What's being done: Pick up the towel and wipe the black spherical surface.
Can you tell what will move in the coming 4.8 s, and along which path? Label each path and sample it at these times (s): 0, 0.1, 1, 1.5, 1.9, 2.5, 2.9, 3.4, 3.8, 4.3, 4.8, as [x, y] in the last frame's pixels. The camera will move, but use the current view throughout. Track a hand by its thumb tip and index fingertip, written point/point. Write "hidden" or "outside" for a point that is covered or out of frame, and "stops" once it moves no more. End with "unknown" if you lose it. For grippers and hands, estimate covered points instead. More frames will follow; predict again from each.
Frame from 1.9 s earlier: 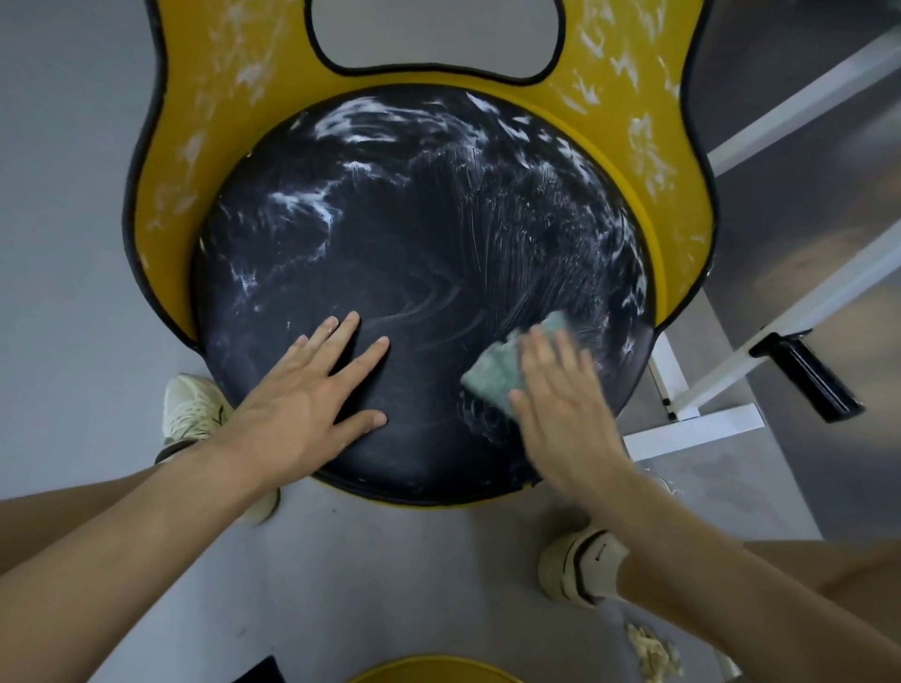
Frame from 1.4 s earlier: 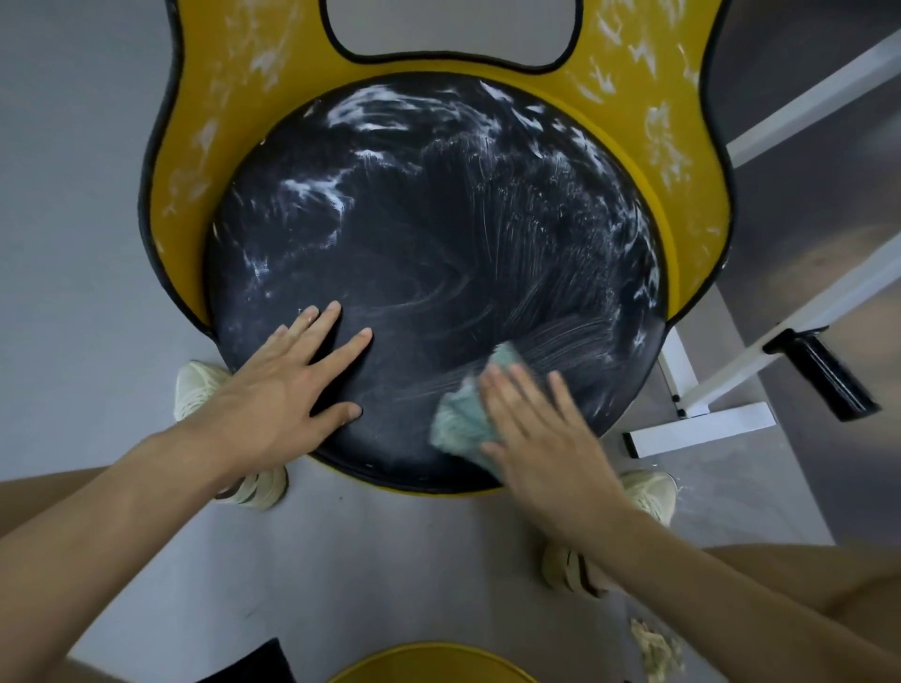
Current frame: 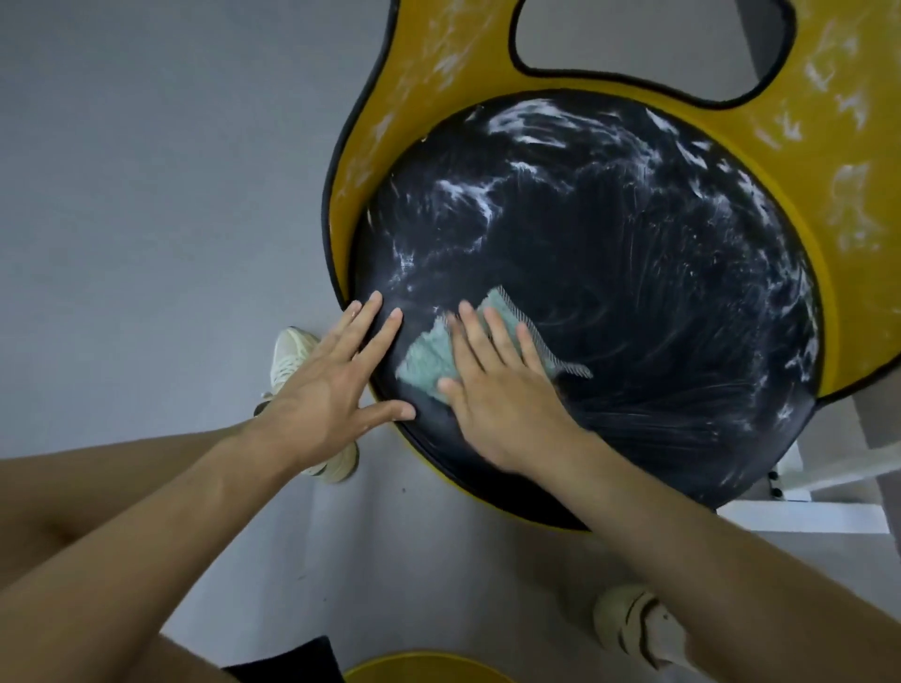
light green cleaning towel: [472, 348] [454, 299] [423, 286] [399, 258] [407, 302] [405, 289] [411, 225] [406, 176] [381, 231] [376, 228] [503, 192]
left hand: [417, 407]/[399, 303] [418, 407]/[389, 298] [446, 387]/[361, 302] [445, 380]/[369, 298] [440, 392]/[353, 304] [445, 391]/[360, 300] [441, 355]/[362, 279] [443, 346]/[363, 277] [445, 350]/[366, 275] [446, 350]/[368, 275] [451, 342]/[370, 269]
right hand: [447, 374]/[459, 313] [426, 318]/[436, 264] [420, 334]/[414, 290] [391, 292]/[380, 259] [400, 346]/[378, 317] [399, 335]/[379, 305] [405, 259]/[394, 231] [384, 194]/[383, 180] [365, 265]/[359, 271] [367, 257]/[364, 269] [483, 217]/[481, 206]

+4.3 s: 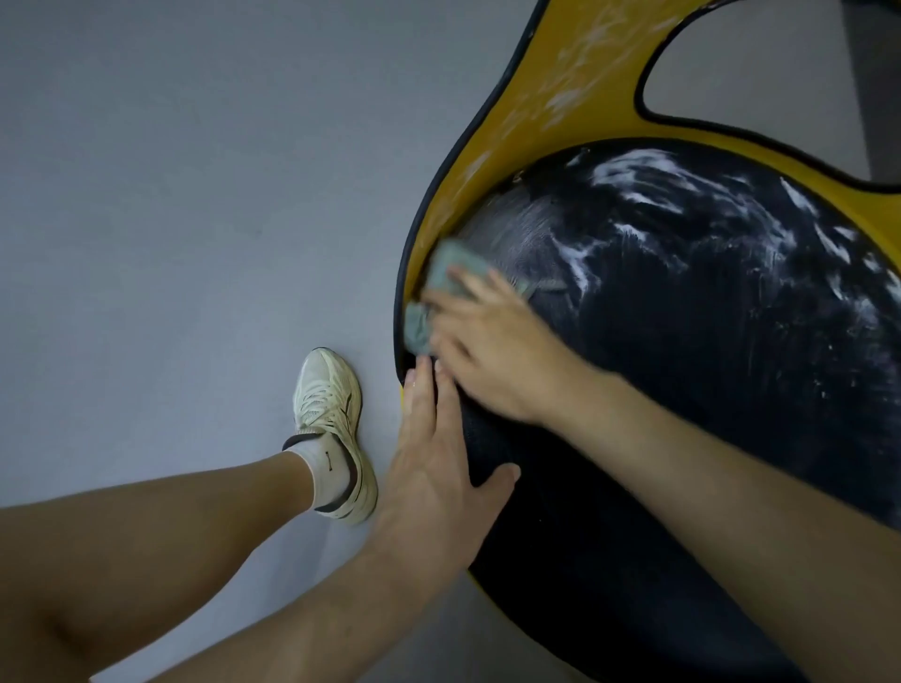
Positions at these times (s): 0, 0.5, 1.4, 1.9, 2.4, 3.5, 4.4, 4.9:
light green cleaning towel: [456, 293] [608, 265] [566, 377] [548, 295] [538, 202] [585, 297] [595, 327] [626, 170]
left hand: [516, 451]/[436, 346] [524, 441]/[441, 341] [533, 428]/[451, 316] [500, 388]/[463, 306] [523, 370]/[468, 284] [537, 368]/[490, 266] [544, 367]/[500, 261] [557, 349]/[508, 242]
right hand: [439, 324]/[426, 327] [578, 290]/[570, 269] [546, 432]/[529, 394] [523, 334]/[518, 292] [508, 226]/[511, 189] [565, 335]/[563, 281] [564, 363]/[561, 313] [591, 189]/[604, 157]

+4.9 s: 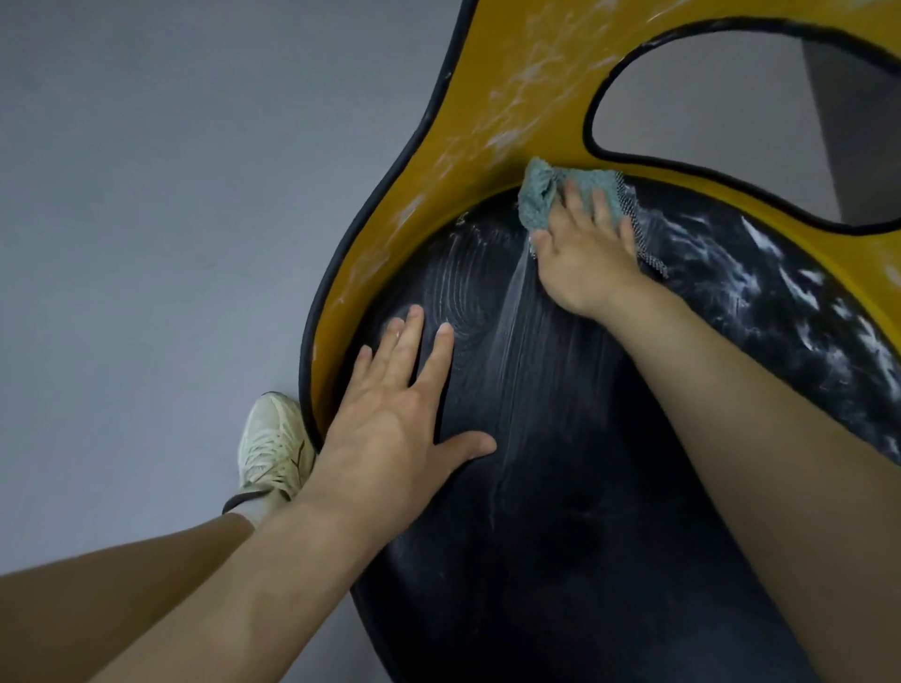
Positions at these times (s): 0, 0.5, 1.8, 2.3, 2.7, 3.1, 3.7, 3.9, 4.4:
light green cleaning towel: [579, 210] [560, 335] [675, 207] [504, 315] [679, 265] [498, 349] [650, 279] [540, 386] [507, 268]
left hand: [497, 419]/[441, 298] [514, 419]/[453, 288] [502, 410]/[447, 292] [514, 434]/[475, 329] [507, 460]/[470, 339] [497, 477]/[477, 362] [525, 459]/[477, 328] [513, 472]/[465, 340] [507, 475]/[448, 337]
right hand: [542, 230]/[557, 196] [525, 372]/[535, 313] [639, 222]/[650, 193] [504, 350]/[485, 300] [640, 288]/[649, 252] [489, 395]/[477, 338] [624, 312]/[622, 266] [526, 442]/[513, 377] [487, 299]/[484, 253]

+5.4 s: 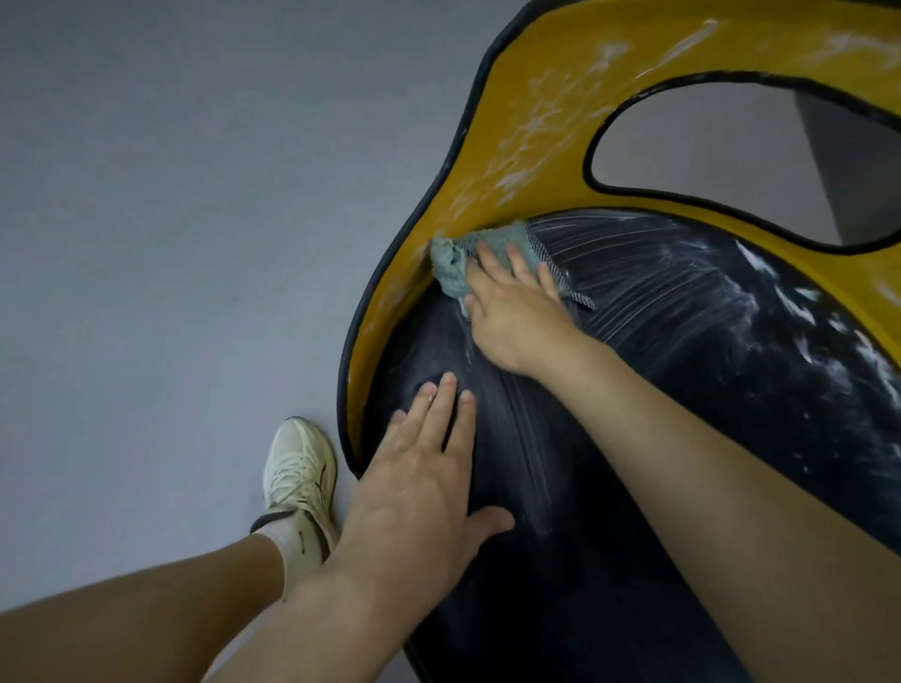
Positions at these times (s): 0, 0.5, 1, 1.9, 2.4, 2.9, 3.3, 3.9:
light green cleaning towel: [493, 268] [469, 376] [544, 274] [502, 336] [547, 409] [530, 428] [500, 424] [530, 350]
left hand: [520, 489]/[467, 365] [541, 558]/[503, 432] [533, 547]/[513, 427] [520, 485]/[468, 365] [468, 435]/[472, 378] [464, 405]/[458, 355] [417, 440]/[444, 367] [468, 457]/[443, 388]
right hand: [471, 292]/[467, 255] [474, 412]/[442, 387] [528, 300]/[519, 262] [509, 348]/[495, 334] [589, 392]/[597, 359] [530, 432]/[524, 367] [492, 462]/[482, 389] [515, 365]/[516, 304]

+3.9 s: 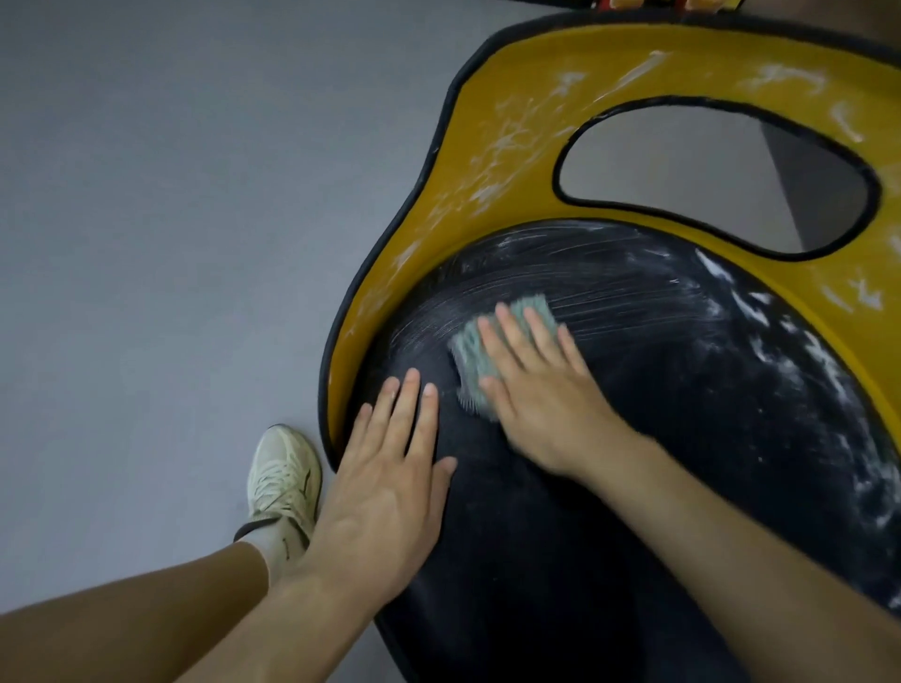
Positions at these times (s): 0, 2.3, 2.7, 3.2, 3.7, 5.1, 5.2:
light green cleaning towel: [504, 352] [479, 350] [499, 453] [465, 271] [519, 417] [540, 381] [538, 441]
left hand: [446, 454]/[422, 389] outside/[604, 605] [438, 500]/[420, 414] [441, 491]/[408, 433] [446, 504]/[416, 430] [476, 486]/[447, 395] [461, 493]/[445, 397]
right hand: [490, 366]/[491, 309] [472, 375]/[467, 314] [480, 500]/[485, 419] [438, 283]/[459, 241] [494, 445]/[510, 375] [514, 406]/[540, 346] [511, 478]/[533, 414]

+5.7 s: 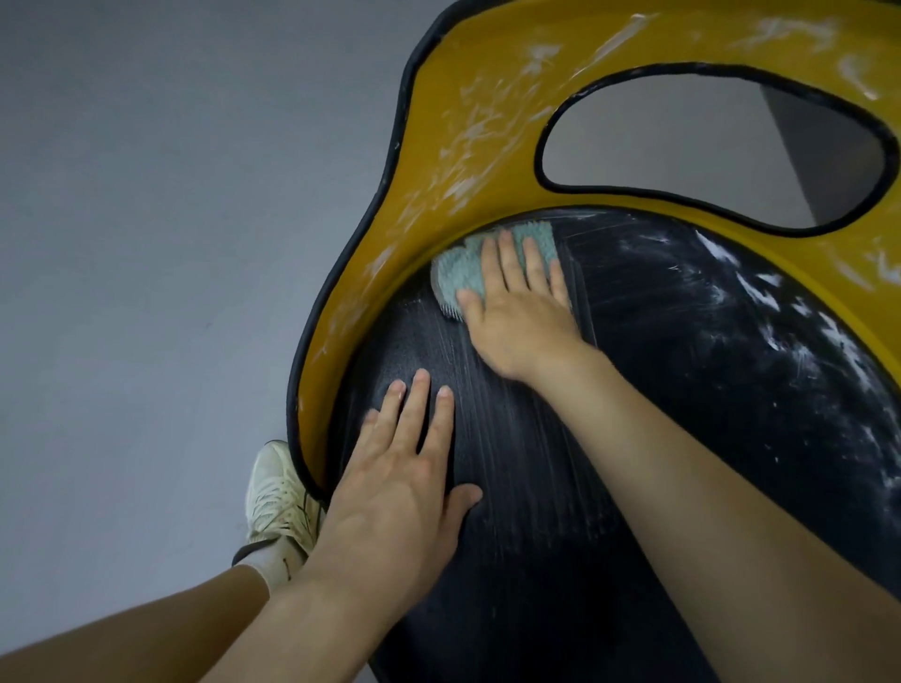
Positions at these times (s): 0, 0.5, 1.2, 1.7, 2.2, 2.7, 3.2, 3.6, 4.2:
light green cleaning towel: [494, 269] [536, 283] [562, 311] [594, 388] [550, 305] [565, 390] [532, 243] [577, 419] [536, 249]
left hand: [482, 463]/[442, 364] [507, 449]/[470, 347] [542, 416]/[493, 312] [538, 415]/[495, 315] [539, 438]/[489, 323] [516, 444]/[490, 324] [524, 442]/[491, 319] [523, 444]/[488, 323] [528, 445]/[495, 312]
right hand: [467, 285]/[492, 236] [512, 295]/[535, 246] [543, 325]/[559, 270] [579, 413]/[592, 344] [531, 320]/[545, 267] [546, 421]/[560, 353] [508, 255]/[528, 213] [552, 457]/[569, 389] [513, 263]/[531, 220]

